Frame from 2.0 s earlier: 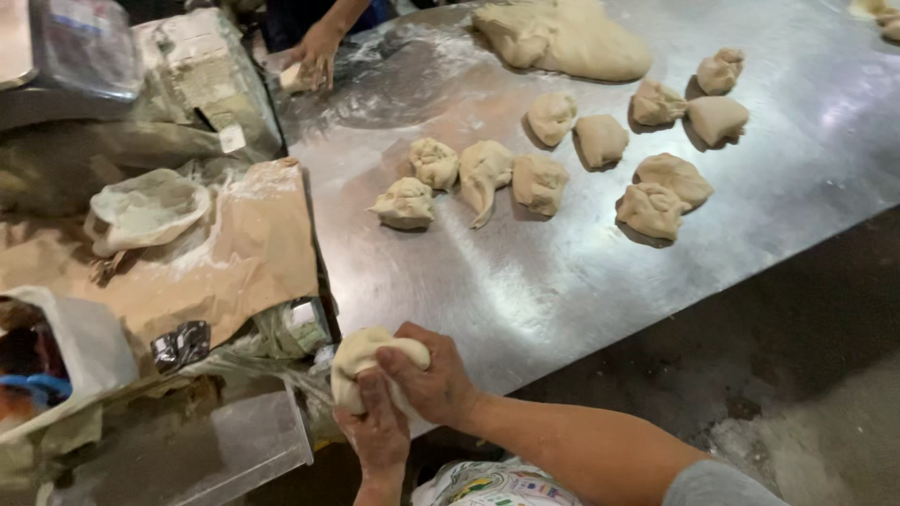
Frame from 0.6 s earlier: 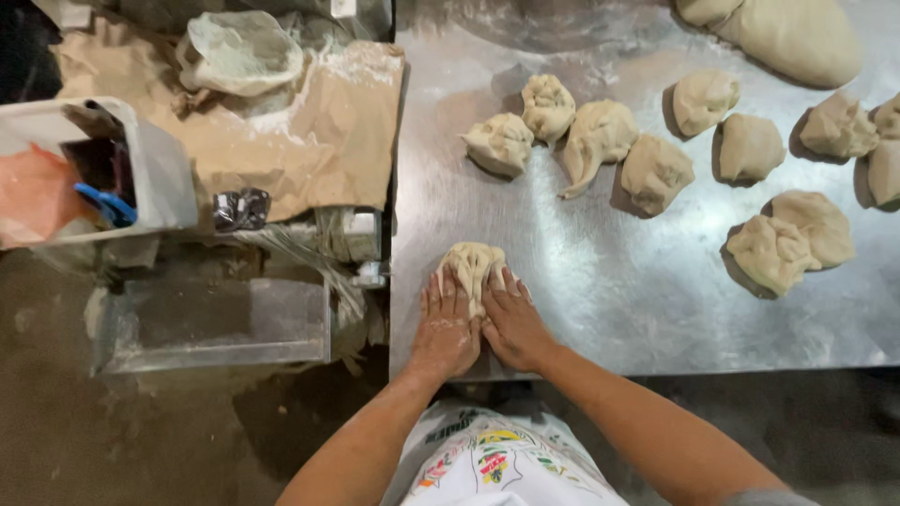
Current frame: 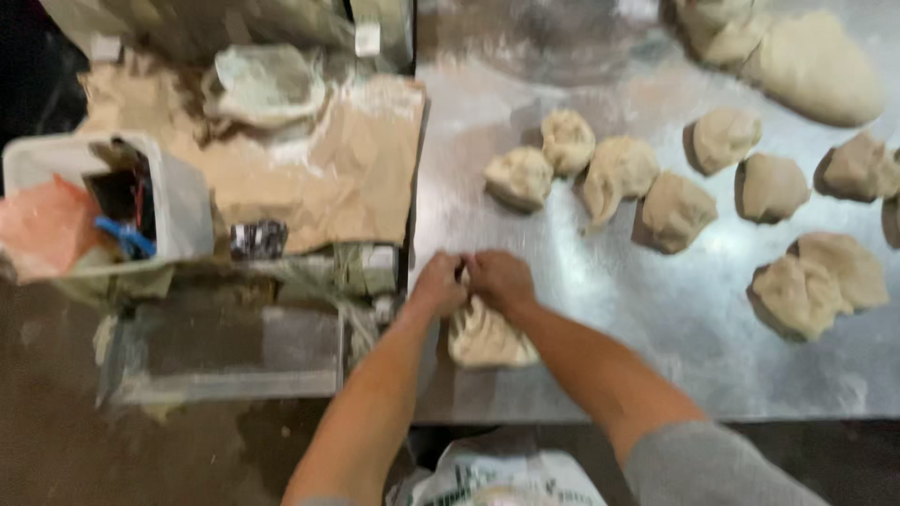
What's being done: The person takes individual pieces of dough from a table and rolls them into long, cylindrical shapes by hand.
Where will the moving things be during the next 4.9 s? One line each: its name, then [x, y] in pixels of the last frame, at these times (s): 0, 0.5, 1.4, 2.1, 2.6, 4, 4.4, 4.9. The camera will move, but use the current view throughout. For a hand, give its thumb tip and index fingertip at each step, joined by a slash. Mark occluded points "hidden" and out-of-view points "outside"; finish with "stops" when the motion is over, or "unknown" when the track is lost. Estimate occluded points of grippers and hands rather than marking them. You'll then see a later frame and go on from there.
piece of dough: [487, 326] [483, 335] [492, 333] [483, 317] [480, 306] [494, 345] [479, 266] [521, 353]
left hand: [466, 287]/[464, 268] [473, 309]/[461, 284] [497, 340]/[479, 326] [484, 299]/[473, 276] [479, 297]/[471, 269] [502, 379]/[483, 332] [472, 222]/[441, 182] [486, 366]/[495, 302]
right hand: [466, 254]/[474, 271] [469, 282]/[478, 289] [495, 304]/[507, 312] [485, 285]/[494, 289] [483, 300]/[491, 287] [507, 372]/[500, 336] [484, 234]/[496, 196] [482, 373]/[487, 328]

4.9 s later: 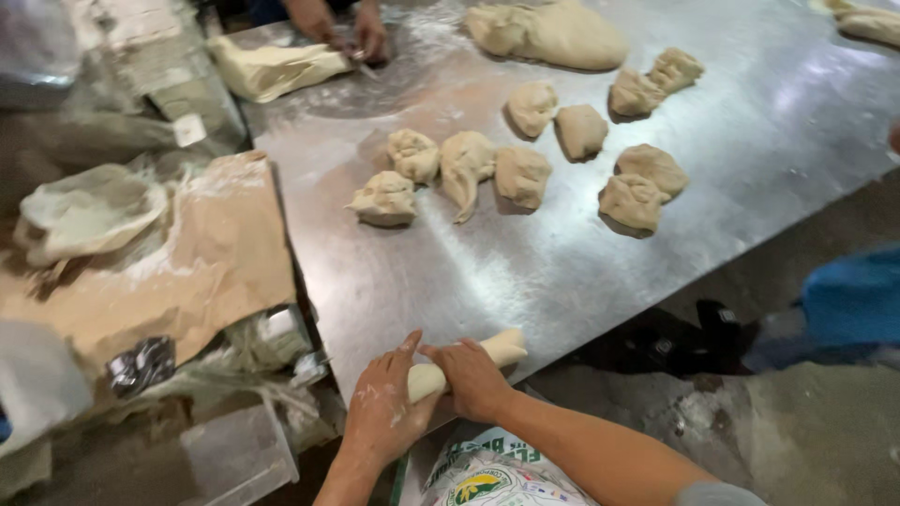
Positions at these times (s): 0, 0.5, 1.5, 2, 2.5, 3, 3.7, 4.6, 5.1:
piece of dough: [457, 367] [866, 59] hidden hidden hidden hidden hidden hidden hidden
piece of dough: [384, 200] [384, 200] [407, 222] [362, 298] [333, 382] [385, 321] [390, 320] [393, 341] [391, 336]
left hand: [429, 394]/[415, 330] [377, 312]/[351, 289] [402, 327]/[355, 318] [360, 314]/[358, 285] [267, 394]/[318, 362] [419, 380]/[403, 343] [390, 329]/[362, 317] [367, 311]/[353, 295] [373, 318]/[351, 305]
right hand: [430, 402]/[419, 357] [798, 86]/[822, 58] [416, 208]/[405, 200] [371, 290]/[370, 269] [406, 292]/[354, 304] [411, 375]/[402, 333] [411, 323]/[400, 297] [351, 283]/[368, 292] [367, 309]/[373, 305]

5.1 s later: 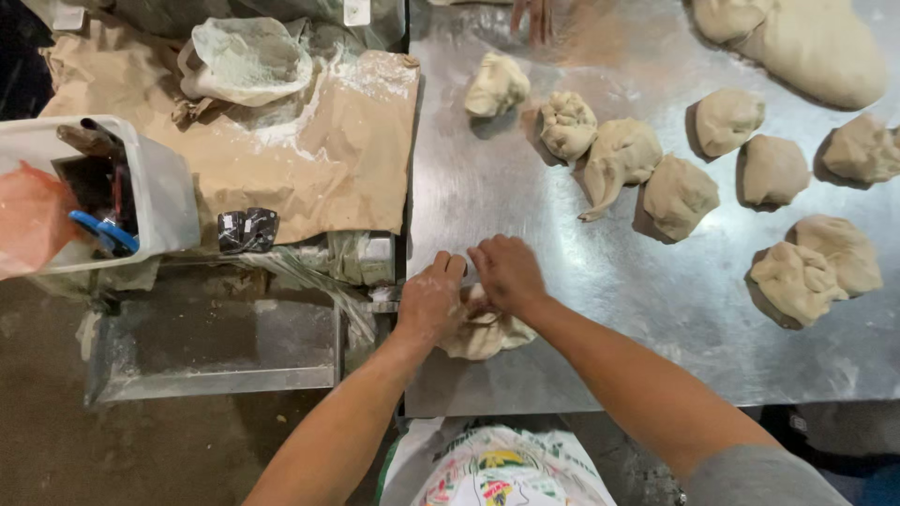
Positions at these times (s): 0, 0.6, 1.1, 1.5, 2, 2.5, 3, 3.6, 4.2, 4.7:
piece of dough: [485, 325] [484, 336] [492, 334] [486, 342] [483, 330] [482, 324] [485, 327] [498, 362] [495, 311] [509, 347]
left hand: [477, 302]/[461, 279] [480, 303]/[460, 281] [487, 314]/[471, 286] [483, 303]/[473, 279] [494, 323]/[472, 291] [494, 335]/[477, 314] [489, 334]/[474, 302] [482, 384]/[479, 346] [541, 300]/[512, 243] [511, 365]/[489, 318]
right hand: [472, 287]/[478, 284] [468, 278]/[482, 272] [486, 289]/[494, 291] [486, 292]/[493, 289] [490, 305]/[490, 301] [493, 308]/[491, 301] [489, 314]/[489, 305] [521, 383]/[499, 345] [480, 332]/[476, 279] [538, 332]/[543, 292]

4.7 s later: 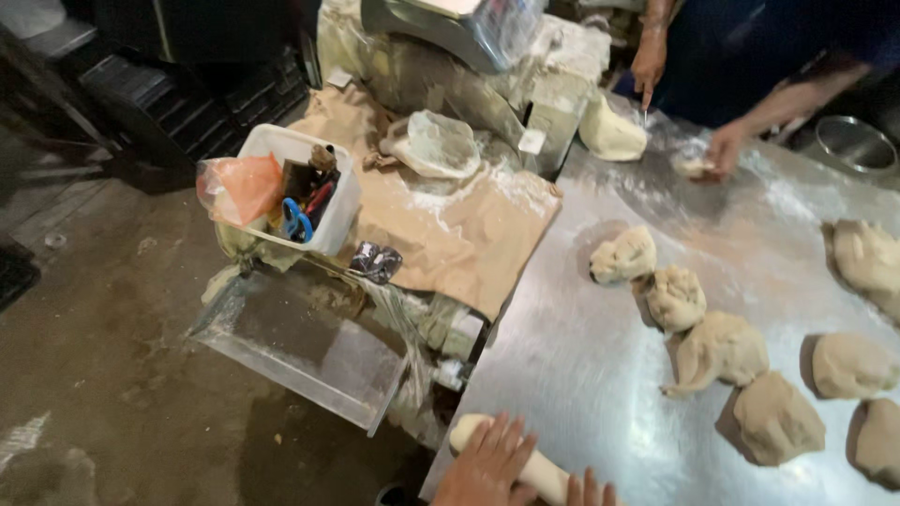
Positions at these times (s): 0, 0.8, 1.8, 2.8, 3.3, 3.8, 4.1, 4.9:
piece of dough: [534, 471] [518, 463] outside hidden hidden hidden hidden hidden
piece of dough: [778, 417] [778, 417] [778, 417] [722, 495] [574, 439] [466, 394] [500, 435] [514, 415]
left hand: [535, 487]/[529, 430] [486, 467]/[511, 414] [503, 417]/[496, 395] [570, 463]/[551, 401] [573, 466]/[558, 387] [459, 375]/[474, 382] [473, 379]/[502, 392] [498, 499]/[506, 427]

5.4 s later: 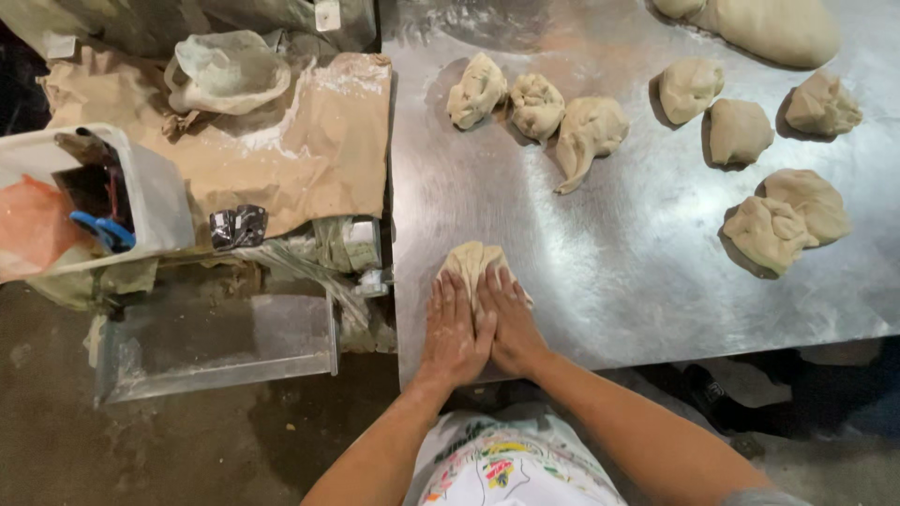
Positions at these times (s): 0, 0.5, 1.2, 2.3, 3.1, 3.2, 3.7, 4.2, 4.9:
piece of dough: [477, 277] [487, 284] [461, 290] [474, 285] [471, 294] [474, 300] [469, 292] [471, 290] [479, 297]
left hand: [489, 312]/[451, 274] [498, 304]/[469, 264] [440, 306]/[430, 303] [465, 283]/[440, 250] [480, 291]/[453, 265] [475, 286]/[452, 267] [470, 289]/[456, 271] [466, 291]/[453, 271] [470, 300]/[463, 280]
right hand: [484, 313]/[485, 274] [506, 279]/[505, 259] [436, 237]/[438, 211] [464, 245]/[473, 264] [465, 255]/[476, 264] [462, 262]/[470, 252] [467, 270]/[473, 275] [467, 269]/[469, 267] [474, 280]/[476, 276]

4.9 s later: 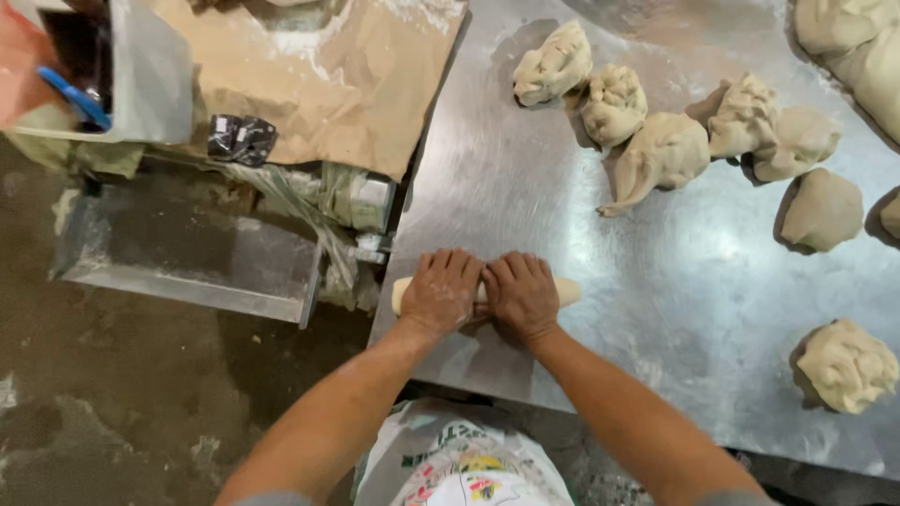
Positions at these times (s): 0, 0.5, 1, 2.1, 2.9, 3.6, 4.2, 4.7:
piece of dough: [484, 294] [480, 326] [484, 322] [541, 325] hidden hidden hidden hidden
piece of dough: [847, 365] [847, 365] [847, 365] [847, 365] [810, 334] [497, 249] [462, 200] [493, 241]
left hand: [473, 284]/[474, 261] [467, 345]/[474, 302] [468, 361]/[480, 310] [499, 329]/[517, 262] [446, 286]/[452, 273] [496, 279]/[486, 219] [446, 276]/[449, 232] [488, 306]/[502, 255]
right hand: [485, 269]/[489, 264] [488, 344]/[492, 304] [499, 353]/[507, 302] [501, 342]/[521, 293] [807, 326]/[867, 317] [515, 255]/[512, 229] [627, 264]/[600, 204] [493, 305]/[515, 261]

